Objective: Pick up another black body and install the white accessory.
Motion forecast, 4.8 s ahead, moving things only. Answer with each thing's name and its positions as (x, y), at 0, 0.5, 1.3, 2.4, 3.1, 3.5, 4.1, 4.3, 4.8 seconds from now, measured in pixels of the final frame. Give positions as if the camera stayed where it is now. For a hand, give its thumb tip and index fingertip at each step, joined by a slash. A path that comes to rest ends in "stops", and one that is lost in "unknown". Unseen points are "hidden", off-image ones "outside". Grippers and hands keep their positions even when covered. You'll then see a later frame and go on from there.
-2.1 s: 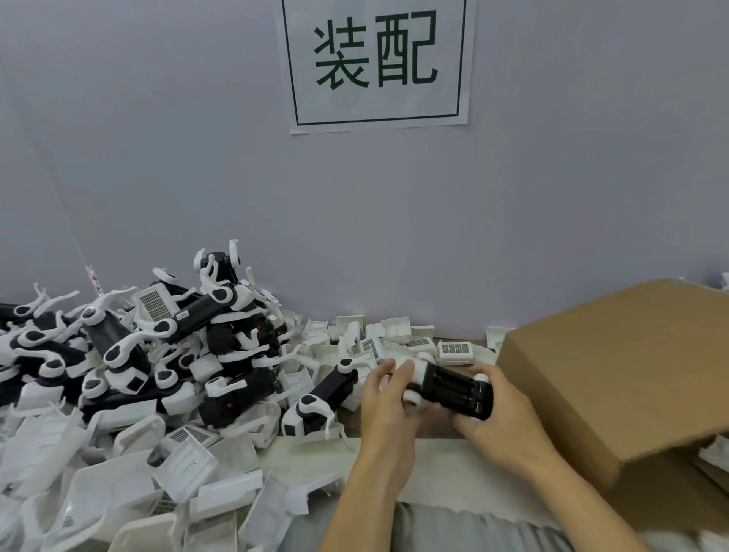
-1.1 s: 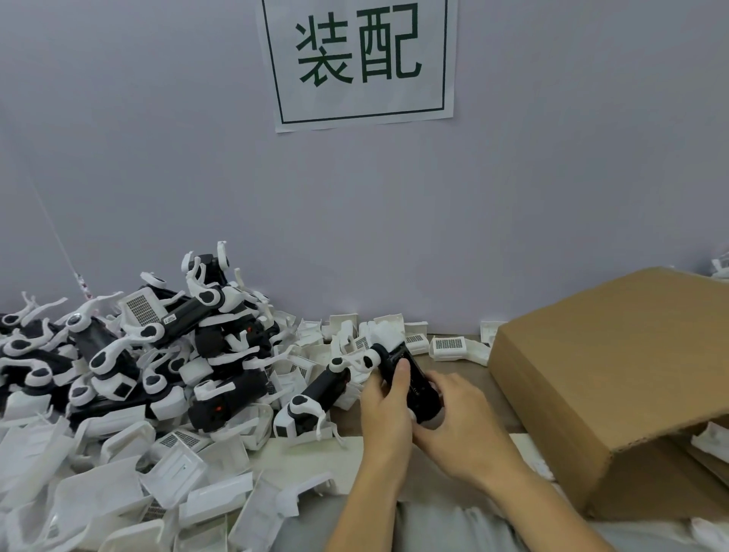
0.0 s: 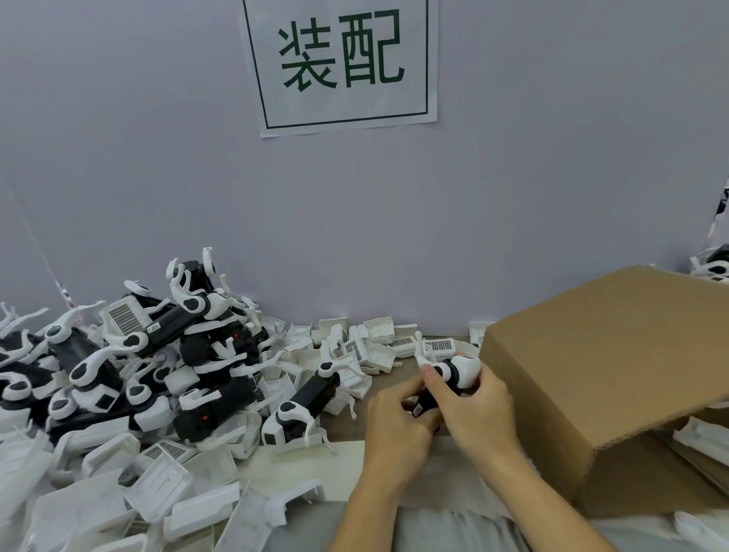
black robot dog body with white legs: (442, 384) (422, 372) (388, 384) (391, 379) stops
left hand: (442, 405)/(457, 379) (418, 382)/(429, 361) (368, 365)/(391, 370) (366, 371)/(380, 366) (373, 368)/(383, 355) (370, 369)/(382, 360) (371, 369)/(382, 359) (372, 370)/(381, 357) (369, 372)/(382, 365)
right hand: (423, 369)/(440, 365) (423, 368)/(436, 345) (448, 377)/(426, 374) (404, 407)/(397, 413) (403, 398)/(397, 411) (407, 409)/(397, 413) (404, 403)/(396, 418) (405, 404)/(399, 416) (410, 411)/(397, 418)

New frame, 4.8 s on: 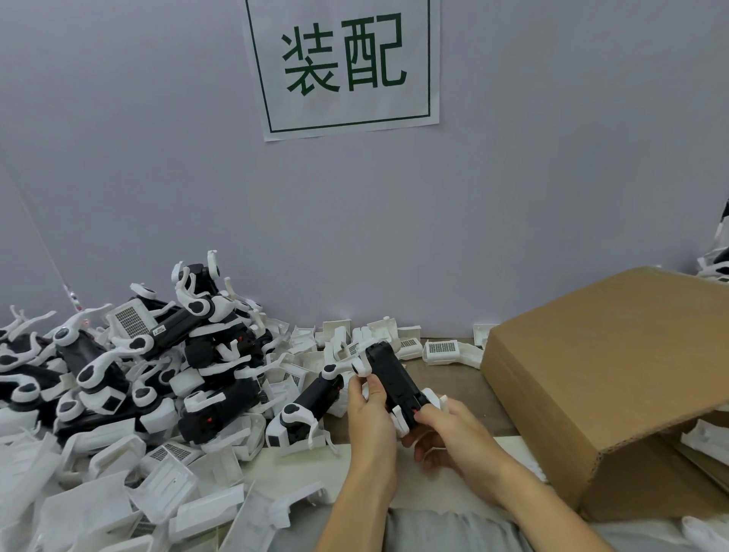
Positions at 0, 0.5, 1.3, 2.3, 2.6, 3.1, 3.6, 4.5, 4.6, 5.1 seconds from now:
black robot dog body with white legs: (396, 384) (399, 381) (413, 375) (404, 402) (411, 404) (414, 403) (400, 395) (420, 395) (418, 395) (425, 405)
white cover with grid pattern: (441, 352) (441, 352) (441, 352) (438, 352) (438, 352) (441, 337) (452, 388) (429, 391) (426, 393) (428, 404)
left hand: (373, 374)/(385, 367) (382, 381)/(386, 364) (395, 372)/(397, 373) (375, 376)/(397, 381) (383, 373)/(403, 374) (389, 370)/(409, 373) (377, 373)/(400, 374) (421, 376)/(433, 363) (427, 377)/(428, 360) (427, 375)/(436, 375)
right hand: (414, 413)/(401, 420) (412, 398)/(398, 415) (422, 386)/(420, 372) (416, 353)/(417, 339) (437, 363)/(437, 345) (431, 340)/(449, 348) (443, 375)/(445, 371) (412, 384)/(430, 379) (411, 393)/(423, 382) (431, 378)/(409, 398)

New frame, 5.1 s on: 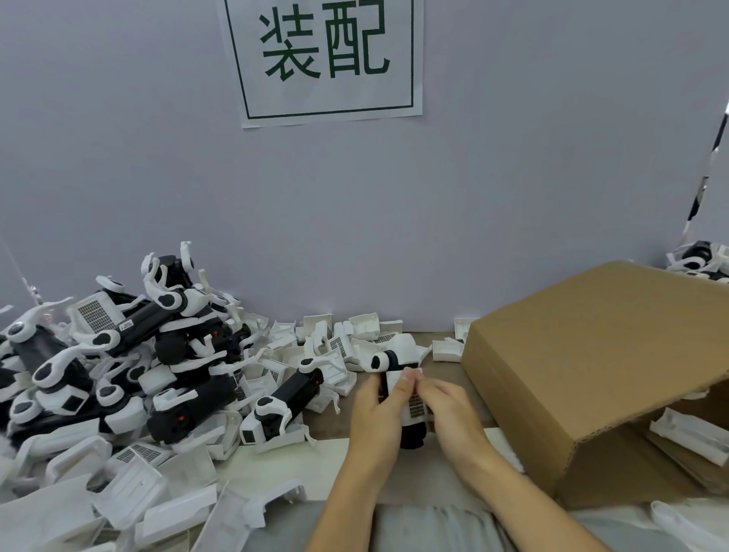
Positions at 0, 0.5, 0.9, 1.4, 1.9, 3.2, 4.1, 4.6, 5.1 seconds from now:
black robot dog body with white legs: (406, 398) (407, 394) (406, 395) (405, 393) (404, 381) (400, 371) (424, 363) (410, 377) (419, 372)
white cover with grid pattern: (409, 397) (407, 389) (405, 389) (404, 388) (403, 375) (399, 368) (426, 350) (415, 356) (421, 360)
left hand: (408, 369)/(416, 368) (392, 358)/(417, 368) (389, 359)/(414, 383) (390, 360)/(413, 381) (384, 364)/(408, 378) (386, 375)/(398, 370) (371, 362)/(365, 361) (366, 354)/(365, 345) (380, 359)/(369, 346)
right hand: (412, 372)/(390, 392) (411, 360)/(389, 378) (409, 361)/(391, 390) (410, 362)/(388, 390) (405, 375)/(389, 377) (411, 378)/(407, 353) (440, 358)/(435, 359) (431, 363)/(399, 370) (440, 375)/(422, 355)

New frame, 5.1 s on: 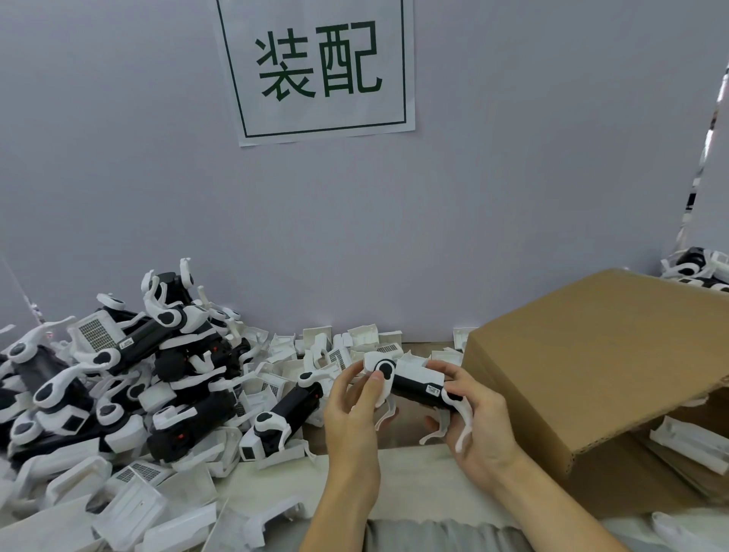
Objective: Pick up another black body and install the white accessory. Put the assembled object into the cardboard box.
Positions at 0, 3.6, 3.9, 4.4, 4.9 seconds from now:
black robot dog body with white legs: (288, 413) (401, 395) (411, 404) (405, 370) (421, 363)
left hand: (378, 372)/(367, 359) (361, 398)/(365, 408) (399, 404)/(414, 419) (344, 372)/(371, 374) (383, 383)/(404, 386)
right hand: (438, 387)/(420, 367) (436, 365)/(431, 351) (425, 366)/(417, 363) (427, 356)/(397, 369) (424, 362)/(424, 365)

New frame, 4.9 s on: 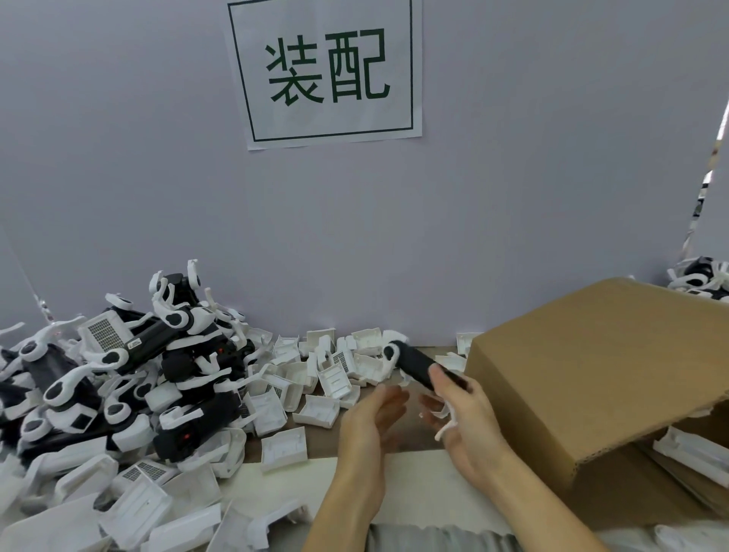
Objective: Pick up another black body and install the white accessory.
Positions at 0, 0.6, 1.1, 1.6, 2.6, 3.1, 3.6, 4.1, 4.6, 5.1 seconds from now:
black robot dog body with white legs: (425, 369) (392, 387) (416, 395) (424, 400) (363, 397) (385, 393) (383, 394) (386, 390) (384, 394) (372, 392)
left hand: (387, 388)/(407, 391) (385, 382)/(393, 374) (396, 416)/(424, 403) (418, 416)/(429, 384) (361, 384)/(381, 387) (372, 385)/(386, 379) (369, 387)/(383, 379) (372, 385)/(386, 377) (368, 387)/(384, 382) (369, 384)/(372, 385)
right hand: (428, 367)/(428, 370) (380, 425)/(393, 393) (393, 396)/(416, 364) (410, 379)/(421, 376) (389, 400)/(373, 400) (386, 425)/(371, 408) (392, 436)/(370, 408) (385, 417)/(372, 393) (394, 434)/(370, 408) (394, 396)/(391, 397)

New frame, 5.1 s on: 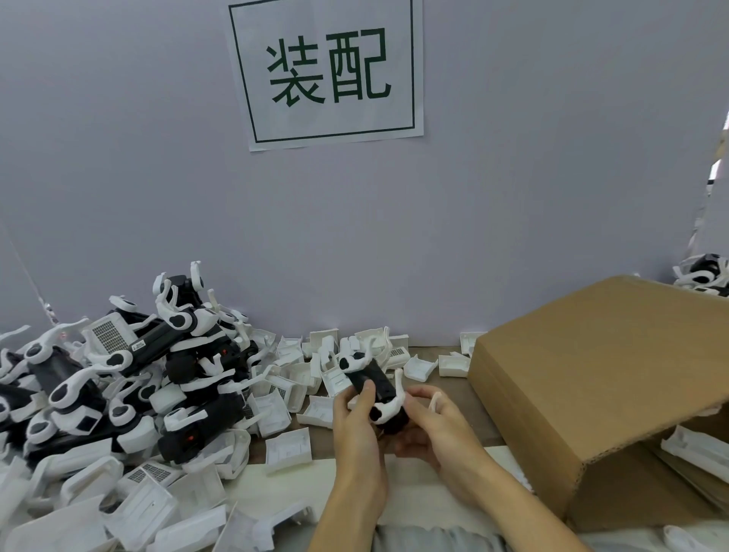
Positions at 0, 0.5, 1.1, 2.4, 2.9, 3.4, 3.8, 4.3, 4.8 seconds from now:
black robot dog body with white legs: (376, 393) (360, 413) (373, 412) (382, 399) (374, 396) (373, 396) (396, 392) (400, 395) (389, 398)
white cover with grid pattern: (454, 365) (454, 365) hidden (413, 383) (402, 390) (393, 394) (410, 381) (409, 379) (399, 390)
left hand: (373, 384)/(376, 385) (381, 394)/(380, 401) (392, 398)/(383, 399) (406, 379)/(393, 369) (404, 386)/(384, 374) (393, 381)/(383, 373) (381, 394)/(398, 379) (392, 396)/(397, 372) (392, 383)/(392, 376)
right hand: (398, 397)/(395, 397) (437, 393)/(428, 371) (436, 374)/(432, 375) (427, 378)/(413, 354) (416, 384)/(401, 364) (388, 399)/(377, 399) (403, 384)/(399, 379) (400, 379)/(398, 376) (386, 389)/(381, 390)

